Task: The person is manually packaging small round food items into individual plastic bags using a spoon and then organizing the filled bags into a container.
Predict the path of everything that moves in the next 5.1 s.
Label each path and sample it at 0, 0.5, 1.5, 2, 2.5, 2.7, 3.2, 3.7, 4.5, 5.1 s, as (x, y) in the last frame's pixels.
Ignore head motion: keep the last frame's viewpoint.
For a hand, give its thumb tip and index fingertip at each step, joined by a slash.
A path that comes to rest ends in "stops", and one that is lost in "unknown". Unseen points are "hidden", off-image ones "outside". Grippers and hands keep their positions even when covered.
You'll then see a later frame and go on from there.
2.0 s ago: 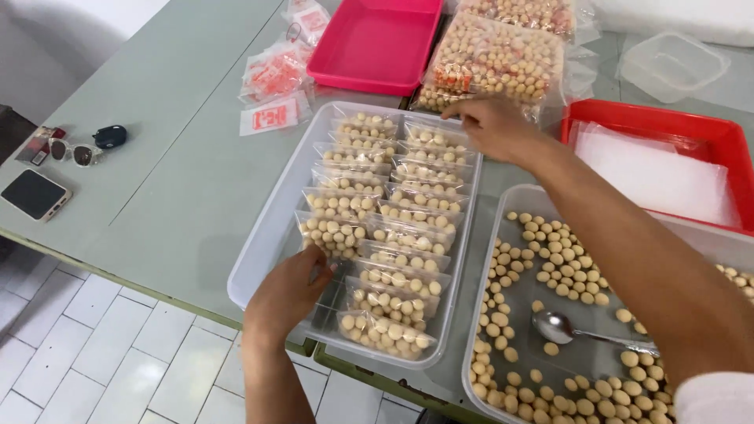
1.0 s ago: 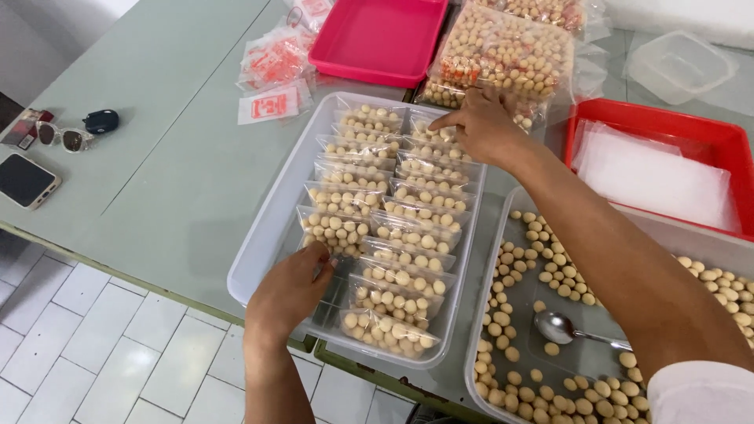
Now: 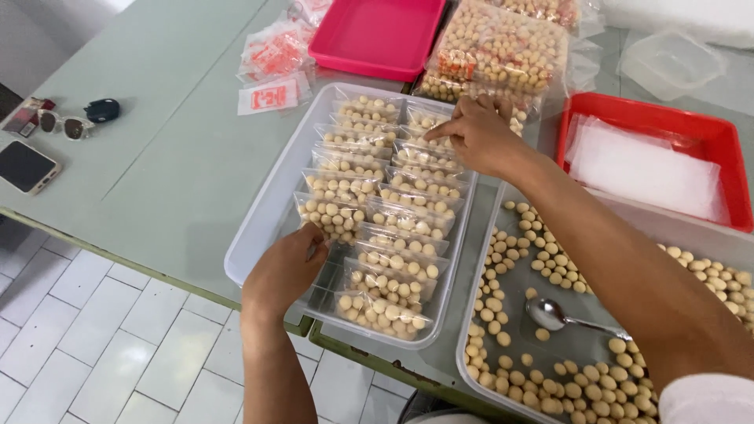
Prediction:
right hand: (452, 137)/(434, 143) (449, 150)/(431, 156) (439, 183)/(414, 188) (441, 182)/(413, 184) (441, 192)/(417, 195) (425, 214)/(397, 220) (435, 219)/(412, 218) (421, 242)/(402, 246) (401, 278)/(384, 278) (386, 312)/(369, 319)

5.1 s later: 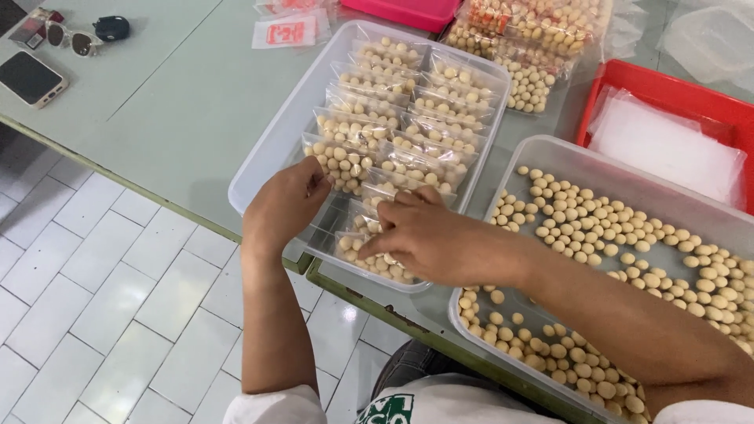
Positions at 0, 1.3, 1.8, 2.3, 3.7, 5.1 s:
left hand: (325, 186)/(317, 192) (320, 178)/(311, 191) (320, 179)/(311, 192) (320, 177)/(310, 191) (325, 179)/(319, 181) (318, 174)/(355, 136)
right hand: (389, 252)/(370, 259) (410, 46)/(392, 46) (406, 60)/(387, 58) (398, 66)/(378, 77) (402, 96)/(382, 101) unknown

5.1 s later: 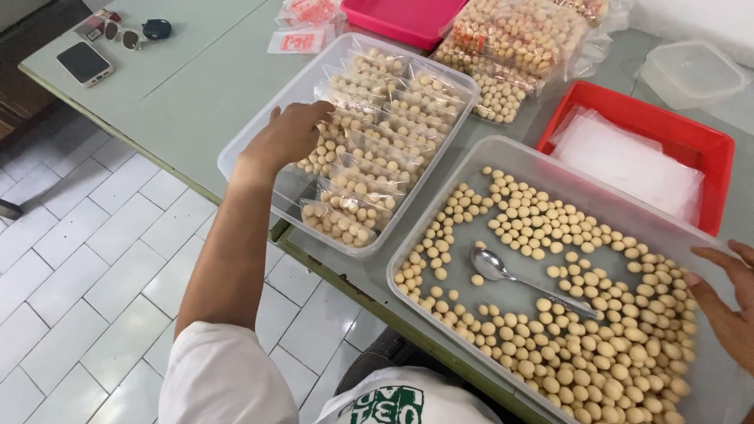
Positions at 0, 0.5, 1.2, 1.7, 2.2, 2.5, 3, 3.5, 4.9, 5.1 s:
stack of empty clear plastic bags: (627, 166) (627, 166) (627, 166) (618, 178) (615, 177) (681, 113) (665, 180) (608, 244) (550, 258) (542, 254)
single clear plastic bag: hidden hidden hidden hidden hidden hidden hidden hidden (611, 324) (688, 364)
left hand: (294, 133)/(332, 110) (301, 153)/(318, 125) (502, 302)/(519, 279) (495, 309)/(513, 287) (497, 308)/(512, 286) (498, 312)/(515, 289) (533, 291)/(542, 238) (544, 315)/(539, 283) (547, 305)/(545, 283) (536, 297)/(540, 269)

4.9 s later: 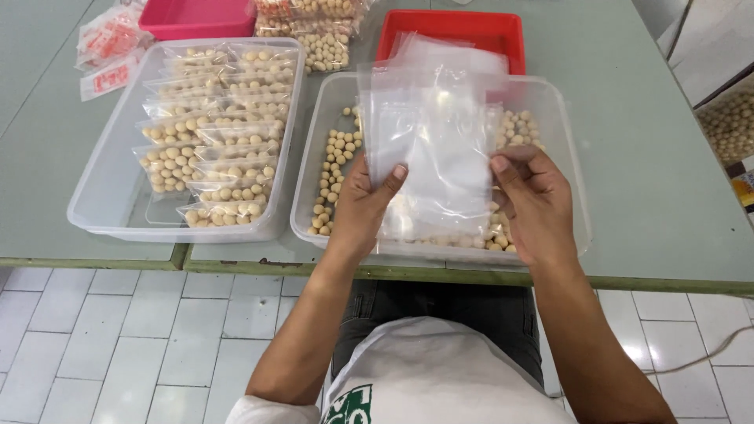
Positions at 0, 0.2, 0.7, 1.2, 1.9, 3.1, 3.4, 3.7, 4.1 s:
single clear plastic bag: (448, 141) (499, 134) (642, 182) (626, 195) (626, 195) (610, 189) (586, 182) (595, 182) (602, 175)
single clear plastic bag: hidden hidden hidden hidden (510, 155) (613, 197) (588, 190) (598, 190) (605, 183)
left hand: (407, 159)/(402, 148) (398, 160)/(395, 141) (398, 172)/(397, 148) (401, 173)/(401, 150) (400, 164)/(395, 145) (407, 173)/(407, 144) stops
right hand: (500, 160)/(500, 158) (549, 145)/(540, 135) (667, 184)/(691, 177) (650, 165)/(667, 160) (505, 162)/(486, 166) (601, 197)/(620, 184) (562, 199)/(577, 172) (566, 211)/(579, 174) (588, 188)/(597, 165)

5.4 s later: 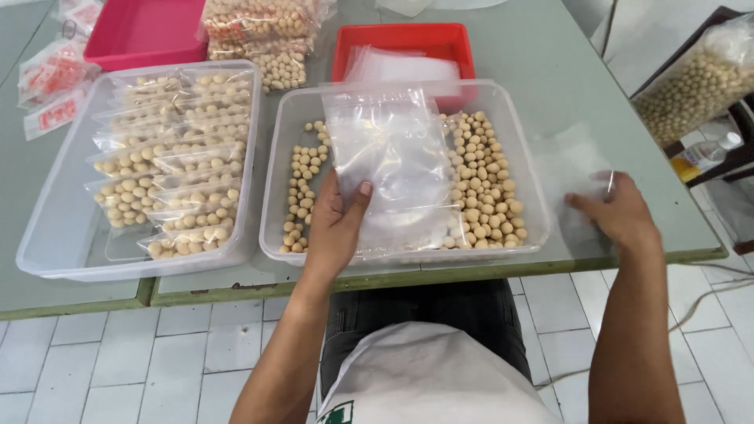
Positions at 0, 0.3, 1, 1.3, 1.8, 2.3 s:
stack of empty clear plastic bags: (389, 171) (389, 169) (345, 145) (346, 146) (350, 148) (375, 163)
single clear plastic bag: (574, 183) (553, 186) (502, 140) (465, 169) (466, 185) hidden
single clear plastic bag: (576, 188) (556, 191) (506, 146) (470, 173) (470, 189) hidden
left hand: (366, 183)/(363, 152) (364, 182)/(361, 154) (326, 173)/(319, 158) (328, 171)/(299, 147) (330, 171)/(310, 148) (353, 174)/(346, 155)
right hand: (575, 192)/(603, 174) (576, 196)/(586, 183) (547, 164)/(550, 130) (510, 179)/(502, 145) (509, 187)/(498, 154) (435, 167)/(440, 159)

